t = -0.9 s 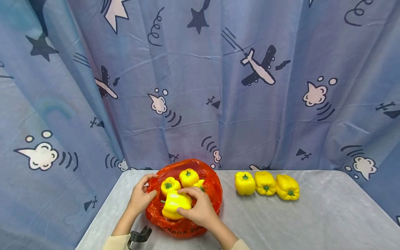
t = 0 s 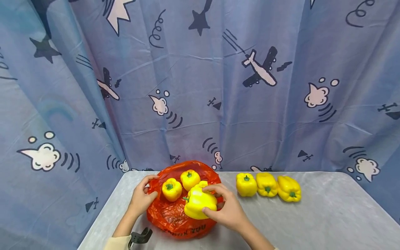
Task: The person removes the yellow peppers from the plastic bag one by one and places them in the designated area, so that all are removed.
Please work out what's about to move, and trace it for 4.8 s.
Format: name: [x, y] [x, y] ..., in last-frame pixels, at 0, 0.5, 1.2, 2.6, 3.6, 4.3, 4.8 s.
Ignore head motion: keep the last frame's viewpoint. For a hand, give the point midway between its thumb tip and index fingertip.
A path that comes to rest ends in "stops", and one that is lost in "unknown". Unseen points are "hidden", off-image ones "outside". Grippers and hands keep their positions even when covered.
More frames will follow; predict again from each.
yellow bell pepper: [201, 203] [218, 200] [238, 204] [243, 208] stops
right hand: [209, 199] [227, 195] [248, 197] [247, 193] [205, 183] [204, 185] [203, 186]

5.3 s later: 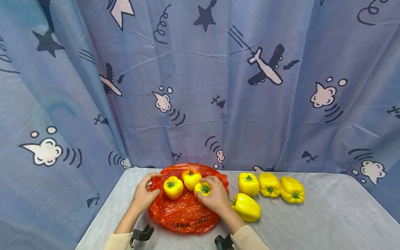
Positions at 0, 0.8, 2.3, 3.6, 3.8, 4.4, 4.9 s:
yellow bell pepper: [202, 190] [203, 191] [227, 191] [274, 200] [275, 202] [273, 204] [272, 204]
right hand: [205, 186] [206, 186] [228, 184] [274, 193] [274, 195] [272, 198] [271, 198]

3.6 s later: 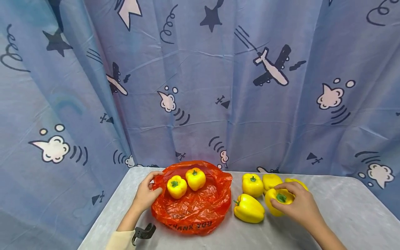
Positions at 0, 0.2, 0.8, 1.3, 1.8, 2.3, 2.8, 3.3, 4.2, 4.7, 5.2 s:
left hand: [169, 181] [169, 181] [170, 182] [170, 182] [170, 181] [171, 180] [173, 178] [173, 176] stops
right hand: [278, 194] [279, 196] [277, 200] [276, 199] [273, 194] [265, 185] [241, 176] [214, 169] [200, 173] [198, 174] [198, 176]

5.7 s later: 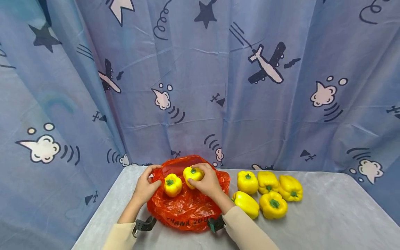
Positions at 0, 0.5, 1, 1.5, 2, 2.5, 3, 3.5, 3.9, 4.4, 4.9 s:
yellow bell pepper: [193, 177] [195, 180] [202, 185] [222, 182] [246, 177] [276, 180] [300, 189] [303, 199] [302, 202] [299, 206] [301, 208]
right hand: [197, 173] [199, 177] [206, 181] [227, 178] [250, 174] [278, 175] [301, 183] [304, 192] [304, 194] [300, 198] [304, 194]

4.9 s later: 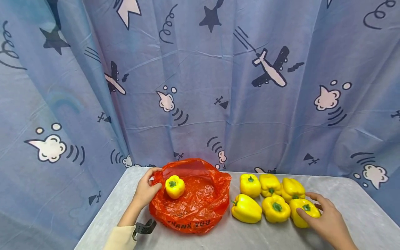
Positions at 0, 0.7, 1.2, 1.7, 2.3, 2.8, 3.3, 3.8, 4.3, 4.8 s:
right hand: [307, 198] [292, 185] [268, 175] [239, 171] [207, 171] [192, 176] [183, 181] [179, 183] stops

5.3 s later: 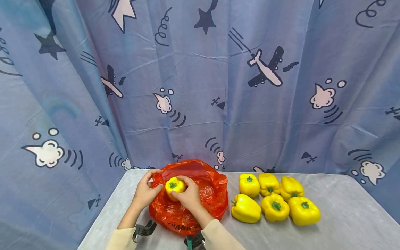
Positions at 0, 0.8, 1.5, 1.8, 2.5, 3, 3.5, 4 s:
yellow bell pepper: [175, 187] [179, 186] [184, 187] [189, 189] [206, 194] [218, 202] [227, 212] [229, 221]
right hand: [180, 184] [185, 182] [191, 183] [196, 185] [213, 191] [226, 200] [234, 210] [236, 218]

